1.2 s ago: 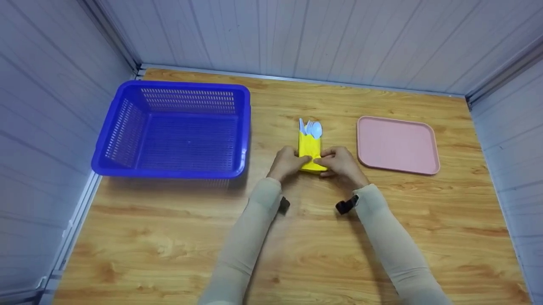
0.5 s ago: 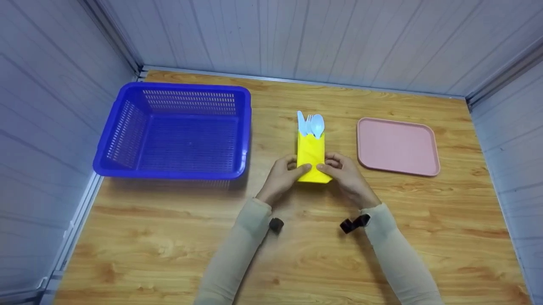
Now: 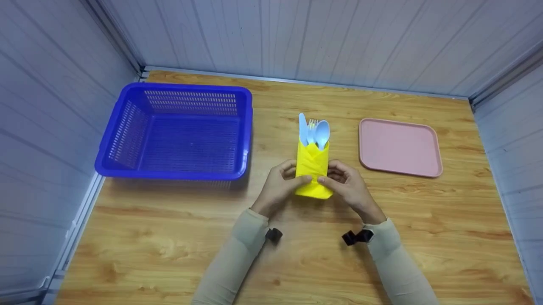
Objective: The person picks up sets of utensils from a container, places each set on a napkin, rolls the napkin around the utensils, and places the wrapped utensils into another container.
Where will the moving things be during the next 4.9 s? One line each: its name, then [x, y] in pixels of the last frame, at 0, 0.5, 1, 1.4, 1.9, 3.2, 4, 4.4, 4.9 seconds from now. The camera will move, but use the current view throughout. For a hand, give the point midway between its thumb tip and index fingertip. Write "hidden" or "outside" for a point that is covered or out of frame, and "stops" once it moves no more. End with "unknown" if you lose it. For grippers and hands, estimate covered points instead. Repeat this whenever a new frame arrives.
yellow napkin bundle with plastic utensils: [313, 161] [310, 163] [309, 163] [302, 160] [302, 160] [313, 159] [305, 151] [250, 123] [224, 133]
left hand: [308, 167] [308, 167] [307, 167] [304, 161] [303, 161] [310, 167] [302, 160] [250, 135] [221, 143]
right hand: [317, 171] [316, 174] [318, 175] [319, 171] [316, 165] [318, 177] [318, 173] [323, 176] [323, 182]

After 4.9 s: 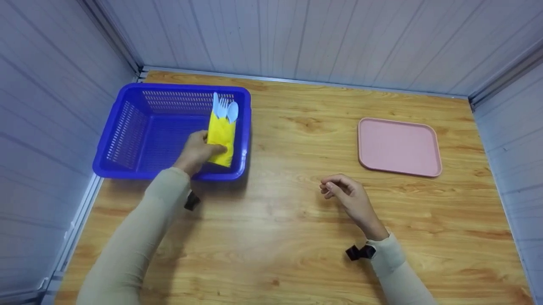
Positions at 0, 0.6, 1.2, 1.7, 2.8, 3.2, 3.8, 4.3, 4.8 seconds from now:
yellow napkin bundle with plastic utensils: [222, 133] [227, 142] stops
left hand: [220, 143] [223, 153] [219, 153] [217, 147] [222, 155] [222, 152] [223, 151] [222, 157] [218, 146]
right hand: [322, 182] [320, 185] [317, 188] [316, 191] stops

